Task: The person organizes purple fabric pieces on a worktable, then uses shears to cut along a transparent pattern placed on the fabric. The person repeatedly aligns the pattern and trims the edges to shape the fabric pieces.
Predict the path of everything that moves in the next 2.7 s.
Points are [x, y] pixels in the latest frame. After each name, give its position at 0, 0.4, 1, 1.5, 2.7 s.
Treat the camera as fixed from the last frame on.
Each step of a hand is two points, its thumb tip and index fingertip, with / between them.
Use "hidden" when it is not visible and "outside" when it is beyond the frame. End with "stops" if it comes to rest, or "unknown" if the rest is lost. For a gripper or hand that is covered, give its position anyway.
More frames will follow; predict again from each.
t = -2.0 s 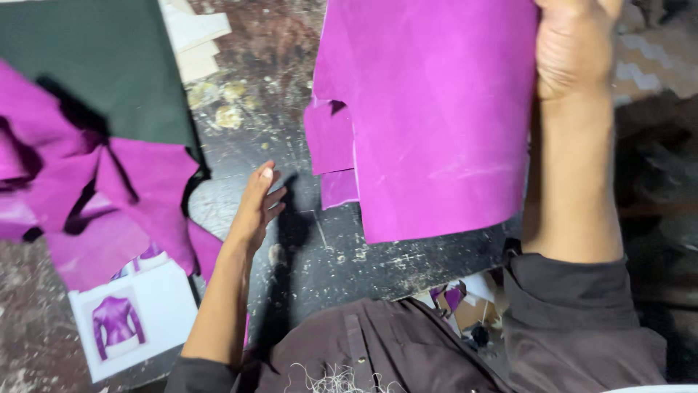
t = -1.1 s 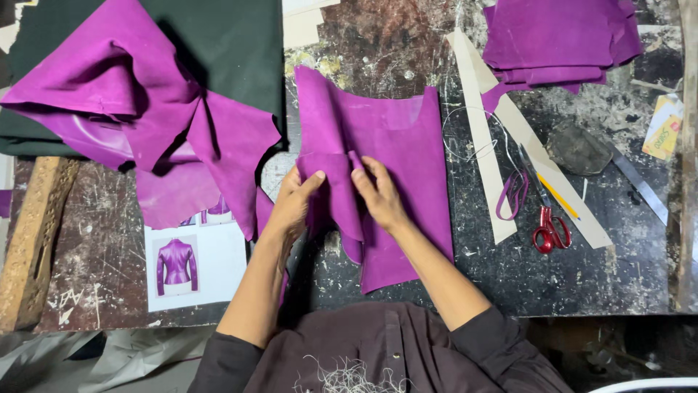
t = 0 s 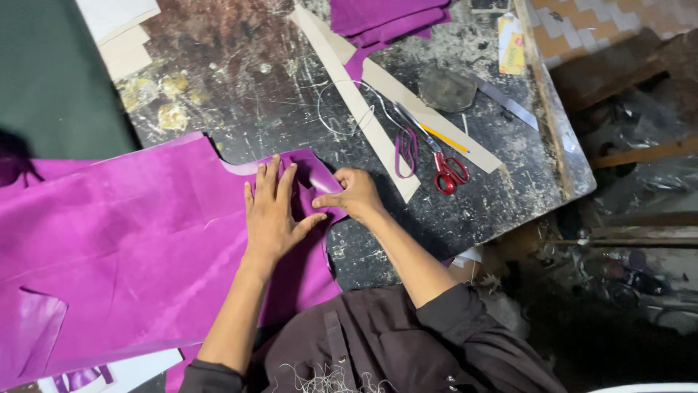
large magenta leather panel, suede side up: [136, 262] [116, 255] [89, 259] stops
long cream cardboard strip: [400, 95] [400, 95] [393, 77] [300, 192] [305, 209]
left hand: [317, 214]/[290, 169] [207, 219]/[205, 213] [311, 208]/[273, 175] [303, 229]/[282, 198] [313, 223]/[280, 185]
right hand: [315, 203]/[326, 189] [440, 157]/[442, 146] [478, 136]/[484, 131] [389, 268]/[383, 267] [452, 211]/[452, 212]

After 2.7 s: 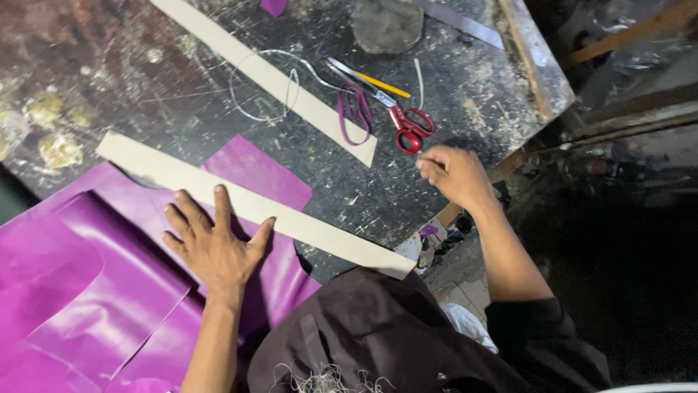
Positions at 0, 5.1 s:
right hand: [420, 166]/[420, 165] outside

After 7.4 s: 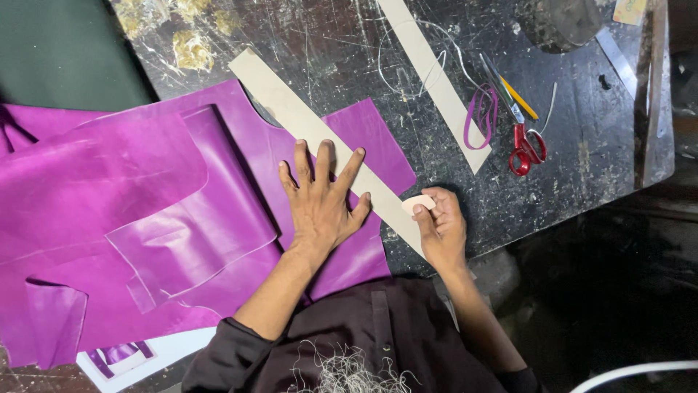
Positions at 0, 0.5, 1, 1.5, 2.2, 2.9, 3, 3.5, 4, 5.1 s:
long cream cardboard strip: [347, 166] [345, 167] [345, 167] [345, 167] [373, 162] [452, 71] stops
pale pink tailor's chalk: [418, 204] [390, 164] [331, 115] [393, 189] [457, 278] [485, 182] stops
red-handled shears: [519, 127] [519, 127] [519, 127] [519, 127] [519, 127] [519, 127] [519, 127] [532, 160] [438, 235] [410, 215]
left hand: [365, 195]/[359, 150] [368, 200]/[339, 145] [368, 199]/[335, 144] [369, 198]/[336, 143] [392, 189]/[348, 127] [408, 240]/[373, 202] [410, 256]/[385, 221] [367, 228]/[361, 215] [375, 226]/[370, 221] [377, 229]/[372, 225]
right hand: [417, 205]/[424, 188] [388, 166]/[396, 146] [334, 122]/[337, 96] [396, 194]/[398, 173] [462, 268]/[456, 260] [513, 141]/[524, 118] [511, 142]/[519, 119] [517, 186]/[513, 186] [442, 244]/[458, 258] [403, 222]/[428, 233]

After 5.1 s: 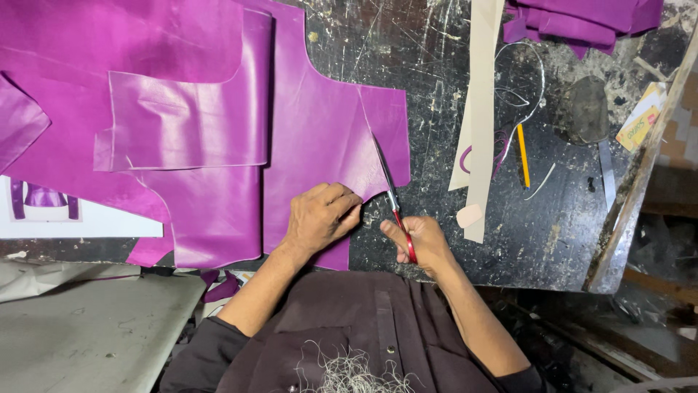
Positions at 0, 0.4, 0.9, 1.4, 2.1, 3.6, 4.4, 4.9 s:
large magenta leather panel, suede side up: [115, 87] [115, 87] [115, 87] [115, 87] [110, 73] [167, 110] [187, 113] [195, 108]
red-handled shears: [395, 207] [390, 191] [383, 165] [508, 125] [517, 137] stops
small purple leather offcut: hidden hidden hidden [389, 130] [425, 142] [413, 119] [436, 141] [436, 141]
left hand: [359, 208]/[357, 202] [359, 209]/[357, 202] [357, 208]/[355, 201] [368, 236]/[372, 201] [144, 133]/[118, 132] [357, 170]/[359, 130] [347, 173]/[339, 163] [340, 165]/[322, 156]
right hand: [382, 220]/[398, 242] [375, 199]/[390, 224] [372, 174]/[385, 198] [470, 155]/[482, 149] [433, 162]/[450, 150] [395, 124]/[404, 101] [393, 195]/[401, 193] [394, 188]/[418, 194]

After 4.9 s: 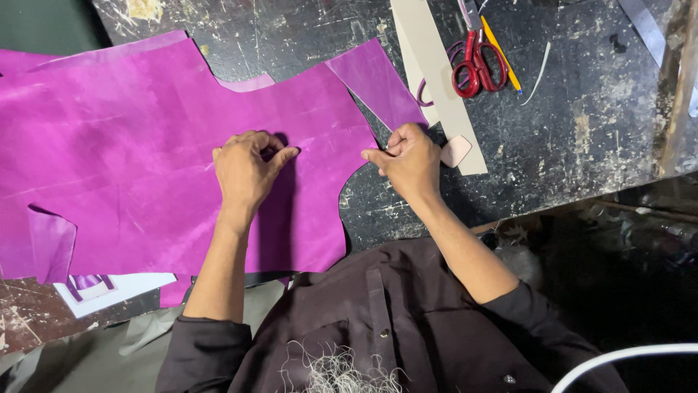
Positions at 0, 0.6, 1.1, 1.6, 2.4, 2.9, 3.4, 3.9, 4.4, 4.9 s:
large magenta leather panel, suede side up: [147, 164] [143, 164] [148, 169] [148, 169] [149, 168] [146, 172] [147, 175] [150, 174] [140, 176] [140, 176]
left hand: [298, 154]/[279, 152] [302, 177]/[299, 172] [296, 175]/[281, 172] [293, 165]/[275, 159] [294, 164]/[275, 159] [297, 178]/[296, 172] [309, 191]/[305, 184] [292, 169]/[279, 161] [329, 195]/[316, 164] [330, 192]/[315, 160]
right hand: [365, 152]/[392, 147] [375, 158]/[390, 148] [374, 164]/[383, 161] [370, 154]/[385, 153] [368, 151]/[383, 145] [354, 159]/[352, 149] [356, 160]/[357, 151] [356, 162]/[354, 152] [353, 163]/[353, 153] [381, 76]/[391, 66]

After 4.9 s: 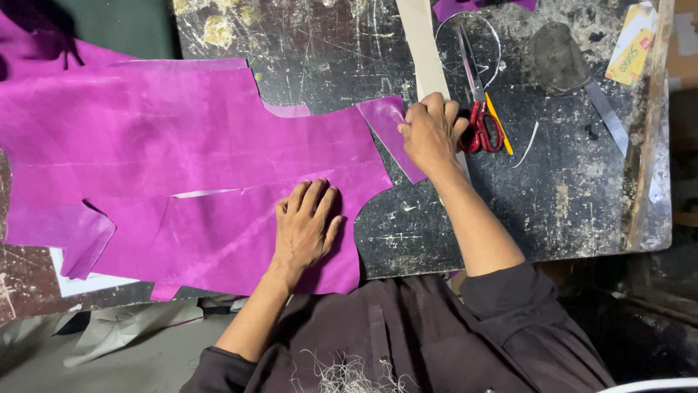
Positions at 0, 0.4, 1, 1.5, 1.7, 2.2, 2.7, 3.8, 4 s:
pale pink tailor's chalk: [455, 198] [455, 198] [455, 198] [455, 198] [455, 198] [455, 198] [455, 198] [355, 142] [326, 123]
small purple leather offcut: [393, 131] [388, 128] [361, 188] [357, 150] [358, 149] [356, 149] stops
left hand: [339, 218]/[331, 187] [350, 202]/[327, 166] [341, 151]/[345, 142] [324, 119]/[318, 105] [323, 117]/[313, 104] [325, 116]/[311, 104] [318, 113]/[297, 96] [317, 108]/[312, 101] [319, 111]/[314, 97]
right hand: [399, 128]/[408, 122] [403, 142]/[412, 139] [382, 212]/[383, 210] [386, 175]/[393, 173] [388, 176]/[397, 176] [385, 179]/[397, 175] [401, 178]/[410, 176] [358, 146]/[363, 128] [329, 126]/[330, 113]

